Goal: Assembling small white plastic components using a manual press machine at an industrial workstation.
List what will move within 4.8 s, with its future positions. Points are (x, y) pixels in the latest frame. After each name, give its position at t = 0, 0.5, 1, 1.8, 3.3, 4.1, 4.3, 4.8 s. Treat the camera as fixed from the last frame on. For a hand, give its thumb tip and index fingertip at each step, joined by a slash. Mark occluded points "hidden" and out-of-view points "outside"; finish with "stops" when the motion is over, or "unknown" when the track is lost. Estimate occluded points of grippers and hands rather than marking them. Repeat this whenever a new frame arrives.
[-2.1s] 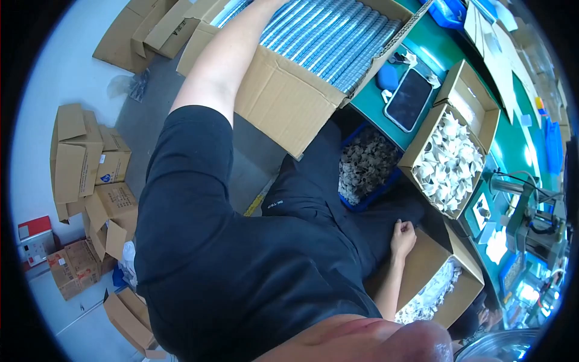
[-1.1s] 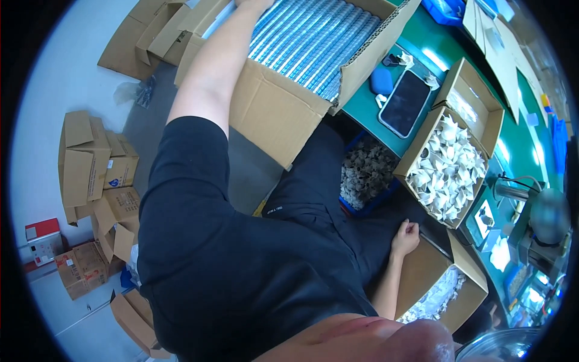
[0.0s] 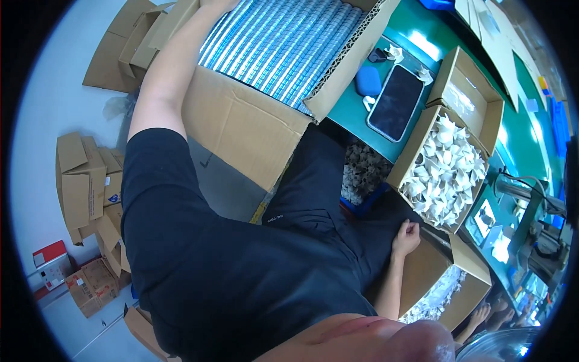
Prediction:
stack of metal rings: hidden hidden outside (345, 267) (346, 237) (311, 228) (313, 212) (349, 221)
left hand: outside outside outside (363, 252)/(359, 256) (365, 222)/(360, 233) (332, 220)/(326, 228) (332, 202)/(328, 209) (369, 207)/(362, 218)
right hand: (408, 219)/(405, 229) (408, 216)/(405, 226) (406, 218)/(404, 227) (365, 282)/(373, 268) (369, 247)/(375, 236) (426, 227)/(428, 223) (434, 221)/(432, 220) (403, 240)/(410, 229)

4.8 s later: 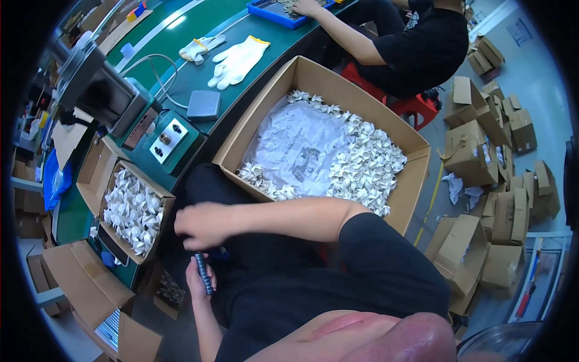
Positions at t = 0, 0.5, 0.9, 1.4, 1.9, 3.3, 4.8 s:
stack of metal rings: (204, 273) (202, 285) (207, 285) (200, 277) (186, 276) (207, 251) (200, 255)
small metal ring: hidden hidden hidden hidden (167, 202) (165, 136) (165, 136)
left hand: (190, 257)/(205, 259) (179, 267)/(197, 264) (182, 268)/(202, 267) (185, 261)/(201, 264) (174, 260)/(192, 258) (207, 230)/(219, 234) (195, 236)/(208, 239)
right hand: (190, 244)/(187, 232) (196, 267)/(192, 261) (202, 266)/(197, 260) (200, 264)/(194, 257) (175, 210)/(163, 200) (191, 98)/(189, 101) (344, 154)/(351, 147)

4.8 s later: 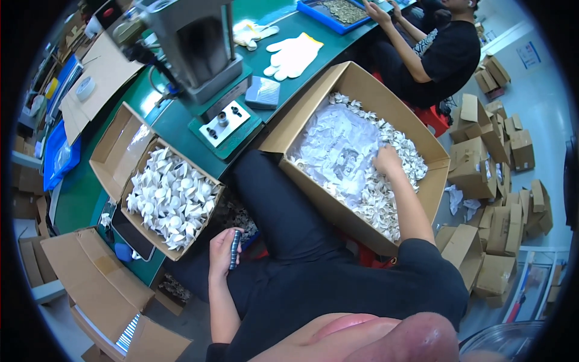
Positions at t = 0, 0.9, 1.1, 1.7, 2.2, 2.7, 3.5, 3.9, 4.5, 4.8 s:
right hand: (374, 157)/(379, 152) (372, 163)/(374, 153) (367, 155)/(367, 146) (235, 98)/(232, 99) (227, 104)/(231, 104) (292, 58)/(290, 56) (261, 81)/(262, 78) (251, 95)/(251, 92) (248, 99)/(248, 96) (248, 87)/(249, 77)

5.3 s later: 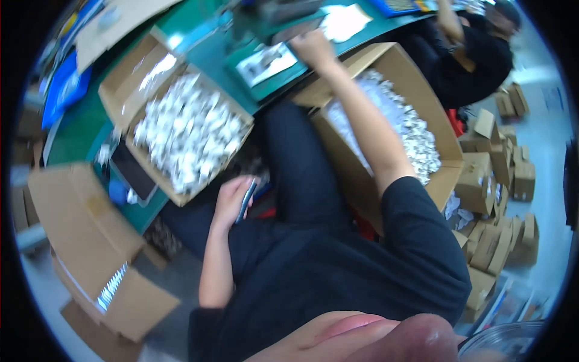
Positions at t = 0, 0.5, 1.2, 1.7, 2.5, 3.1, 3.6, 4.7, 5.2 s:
stack of metal rings: (245, 201) (249, 199) (249, 195) (243, 203) (249, 198) (258, 186) (268, 185) (270, 188) (264, 188)
white plastic impeller: (270, 54) (270, 54) (272, 56) (203, 90) (115, 93) stops
left hand: (249, 180)/(259, 184) (249, 181)/(258, 185) (249, 181)/(257, 183) (245, 181)/(255, 187) (247, 167)/(264, 176) (258, 157)/(277, 170) (273, 159)/(283, 171) (277, 160)/(285, 173) (269, 163)/(277, 175)
right hand: (296, 35)/(301, 36) (314, 20)/(312, 14) (277, 58)/(274, 40) (200, 99)/(205, 77) (256, 177)/(241, 168) (274, 60)/(282, 53) (260, 65)/(266, 56) (333, 35)/(341, 28) (346, 76)/(343, 76)

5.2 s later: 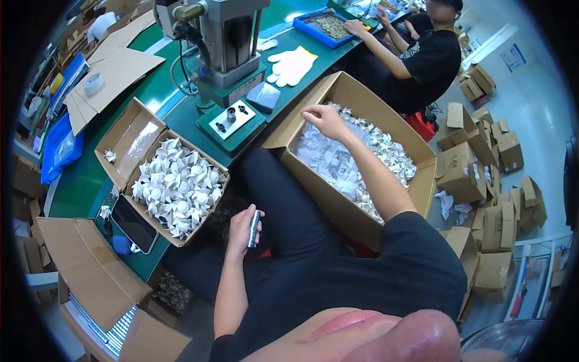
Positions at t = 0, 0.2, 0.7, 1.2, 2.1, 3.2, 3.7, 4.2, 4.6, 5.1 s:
stack of metal rings: (253, 229) (257, 228) (252, 230) (253, 232) (255, 233) (252, 243) (257, 238) (262, 238) stops
small metal ring: hidden hidden hidden hidden hidden hidden (257, 228) (239, 105) (237, 106) (234, 108)
right hand: (304, 114)/(303, 115) (302, 113)/(301, 115) (283, 90)/(284, 90) (344, 138)/(349, 132) (373, 156)/(377, 153) (344, 144)/(351, 145) (258, 234)/(253, 229) (236, 113)/(243, 103) (231, 109)/(238, 102) (235, 114)/(235, 107)

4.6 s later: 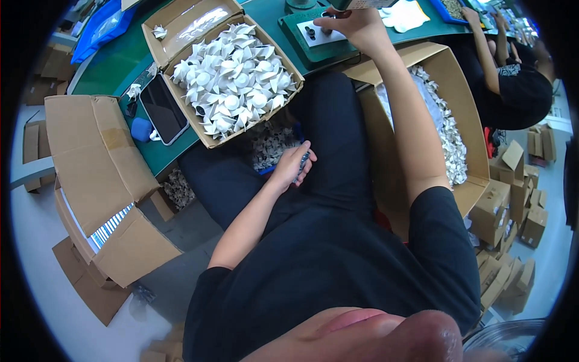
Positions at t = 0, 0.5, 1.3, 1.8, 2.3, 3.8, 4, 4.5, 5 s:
stack of metal rings: (303, 163) (300, 163) (309, 153) (314, 159) (313, 159) (309, 157) (312, 158) (311, 150) (297, 165)
white plastic impeller: hidden hidden hidden hidden (357, 24) (333, 25) (342, 22) hidden hidden
left hand: (306, 142)/(312, 160) (303, 143)/(309, 161) (309, 124)/(320, 149) (314, 133)/(321, 153) (316, 138)/(322, 156) (311, 137)/(316, 154) (319, 141)/(322, 158) (308, 134)/(317, 150) (298, 154)/(314, 166)
right hand: (327, 21)/(337, 19) (333, 27)/(334, 21) (427, 94)/(429, 88) (453, 114)/(456, 112) (363, 15)/(363, 10) (350, 15)/(351, 12) (336, 29)/(338, 18) (253, 55)/(250, 5) (312, 155)/(305, 142)

